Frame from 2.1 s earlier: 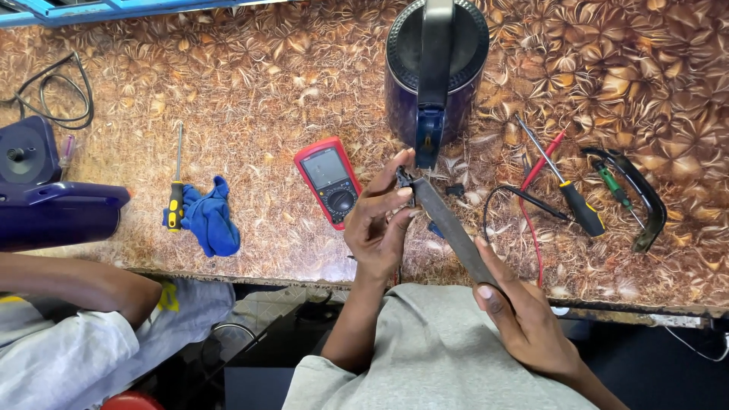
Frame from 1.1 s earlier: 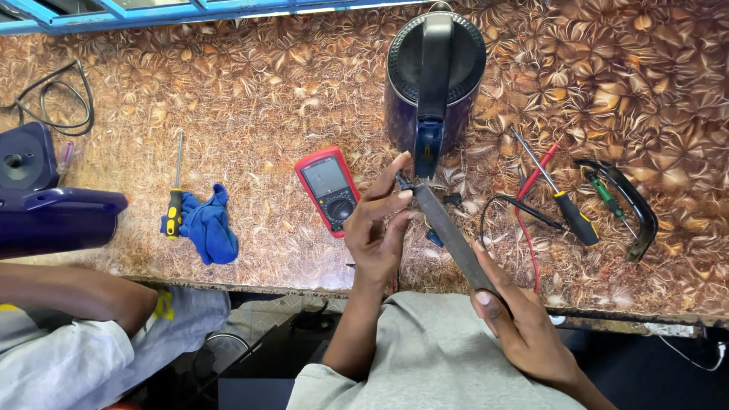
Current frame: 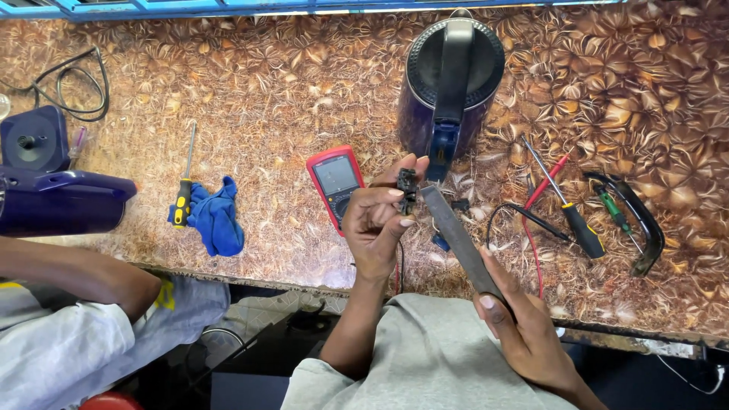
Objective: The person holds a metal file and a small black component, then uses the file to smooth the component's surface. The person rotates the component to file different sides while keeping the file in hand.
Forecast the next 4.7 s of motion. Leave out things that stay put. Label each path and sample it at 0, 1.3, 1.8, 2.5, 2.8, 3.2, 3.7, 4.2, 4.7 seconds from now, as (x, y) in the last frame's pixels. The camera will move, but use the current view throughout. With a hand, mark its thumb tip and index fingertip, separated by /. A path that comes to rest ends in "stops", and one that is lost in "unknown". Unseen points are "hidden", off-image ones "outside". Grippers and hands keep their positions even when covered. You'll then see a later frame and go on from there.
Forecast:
flat metal file: (460, 243) (488, 232) (551, 167) (560, 165) stops
small black switch component: (407, 190) (383, 174) (389, 232) (437, 257) (437, 263) (449, 271) (464, 294) (476, 288) (479, 286)
left hand: (409, 215)/(398, 196) (383, 194)/(373, 175) (360, 222)/(405, 232) (410, 251)/(449, 250) (412, 254)/(453, 260) (431, 268)/(462, 269) (446, 301)/(479, 288) (459, 268)/(491, 289) (469, 263)/(493, 292)
right hand: (488, 303)/(486, 250) (514, 294)/(512, 241) (559, 212)/(569, 181) (526, 189)/(536, 187) (518, 195)/(523, 188) (519, 279)/(519, 283) (484, 319)/(482, 303) (487, 303)/(493, 289) (494, 298)/(492, 286)

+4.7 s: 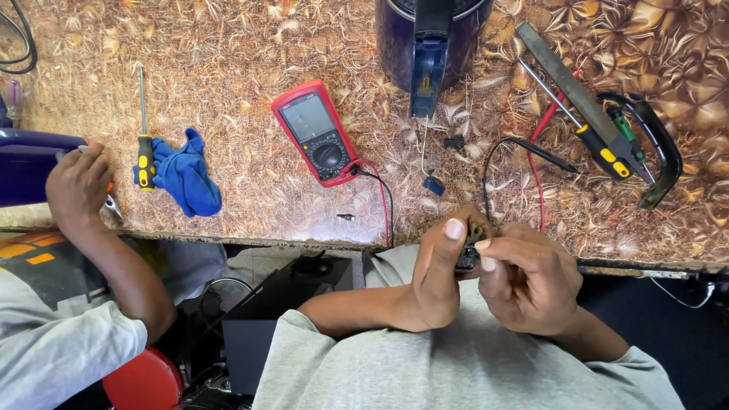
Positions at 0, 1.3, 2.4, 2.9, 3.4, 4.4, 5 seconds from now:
left hand: (457, 225)/(486, 253) (470, 233)/(488, 259) (461, 218)/(490, 249) (461, 218)/(490, 249) (464, 228)/(476, 256) (464, 229)/(476, 256) (448, 217)/(489, 234)

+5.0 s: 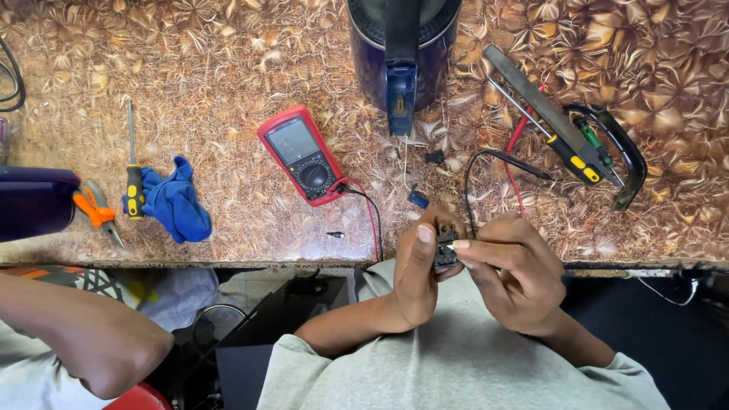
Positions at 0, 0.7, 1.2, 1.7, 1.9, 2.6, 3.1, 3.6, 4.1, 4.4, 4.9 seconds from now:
small black switch component: (445, 247) (445, 248) (452, 248) (452, 250) (453, 250) (456, 253) (458, 253) (459, 251) (462, 248) (458, 244) (453, 244)
left hand: (423, 227)/(464, 241) (427, 227)/(463, 241) (436, 228)/(469, 243) (439, 225)/(466, 252) (439, 227)/(469, 252) (442, 230)/(472, 258) (445, 231)/(475, 258) (444, 231)/(471, 251) (449, 232)/(466, 257) (446, 224)/(462, 254) (444, 216)/(466, 257)
right hand: (466, 253)/(459, 247) (463, 256)/(455, 242) (472, 255)/(468, 244) (474, 261)/(459, 250) (475, 260)/(466, 249) (481, 260)/(474, 250) (481, 259)/(472, 247) (482, 253)/(474, 245) (483, 252)/(491, 243) (478, 258)/(479, 252) (484, 253)/(483, 246)

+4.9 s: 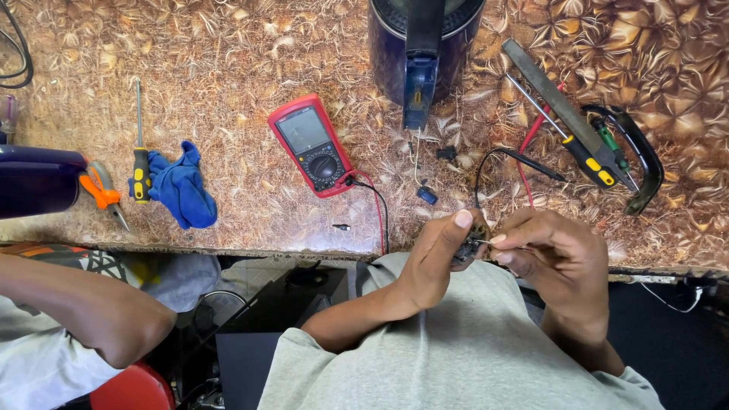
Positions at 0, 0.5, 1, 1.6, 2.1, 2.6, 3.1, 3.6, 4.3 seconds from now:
small black switch component: (470, 243) (477, 239) (477, 240) (472, 236) (473, 237) (472, 238) (477, 232) (476, 232) (471, 225)
thin metal pin: (484, 241) (484, 233) (483, 233) (481, 233) hidden hidden hidden (484, 226) (479, 221)
left hand: (464, 214)/(482, 256) (472, 213)/(487, 258) (475, 213)/(486, 254) (471, 204)/(487, 246) (469, 208)/(482, 248) (466, 203)/(490, 245) (470, 200)/(497, 243) (471, 200)/(506, 220) (459, 199)/(491, 217)
right hand: (500, 253)/(499, 246) (501, 246)/(493, 238) (504, 241)/(494, 238) (500, 246)/(491, 238) (501, 247)/(487, 234) (494, 240)/(477, 235) (507, 238)/(499, 227) (508, 227)/(496, 218) (496, 220)/(492, 207)

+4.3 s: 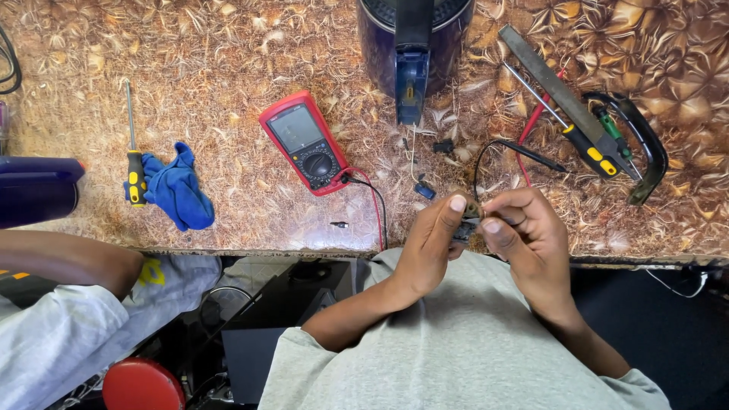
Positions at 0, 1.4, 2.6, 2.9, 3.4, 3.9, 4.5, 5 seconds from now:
small black switch component: (466, 224) (462, 232) (449, 236) (450, 230) (457, 228) (469, 208) (473, 215) (470, 227)
left hand: (452, 199)/(487, 216) (460, 199)/(481, 239) (461, 214)/(466, 263) (454, 202)/(470, 250) (443, 209)/(476, 218) (468, 219)/(486, 190) (481, 235)/(486, 181) (461, 237)/(474, 217)
right hand: (490, 219)/(487, 206) (481, 222)/(481, 232) (470, 225)/(474, 220) (484, 225)/(481, 222) (487, 233)/(480, 225) (488, 214)/(488, 204) (492, 216)/(490, 203) (501, 240)/(499, 226)

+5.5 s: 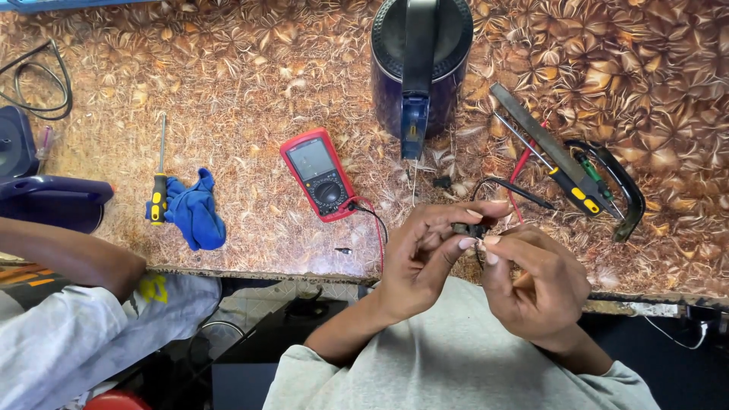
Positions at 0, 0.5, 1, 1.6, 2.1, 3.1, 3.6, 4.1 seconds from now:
small black switch component: (469, 230) (472, 230) (470, 227) (468, 223) (467, 222) (462, 217) (435, 203) (419, 208)
left hand: (466, 241)/(475, 219) (472, 244)/(483, 218) (467, 235)/(486, 210) (457, 228)/(476, 204) (457, 227)/(478, 201) (453, 224)/(469, 198) (429, 213)/(442, 184) (398, 207)/(425, 180)
right hand: (498, 248)/(495, 240) (500, 245)/(499, 236) (510, 236)/(493, 234) (503, 231)/(483, 226) (501, 229)/(481, 223) (494, 218)/(474, 215) (510, 193)/(499, 185) (469, 205)/(464, 199)

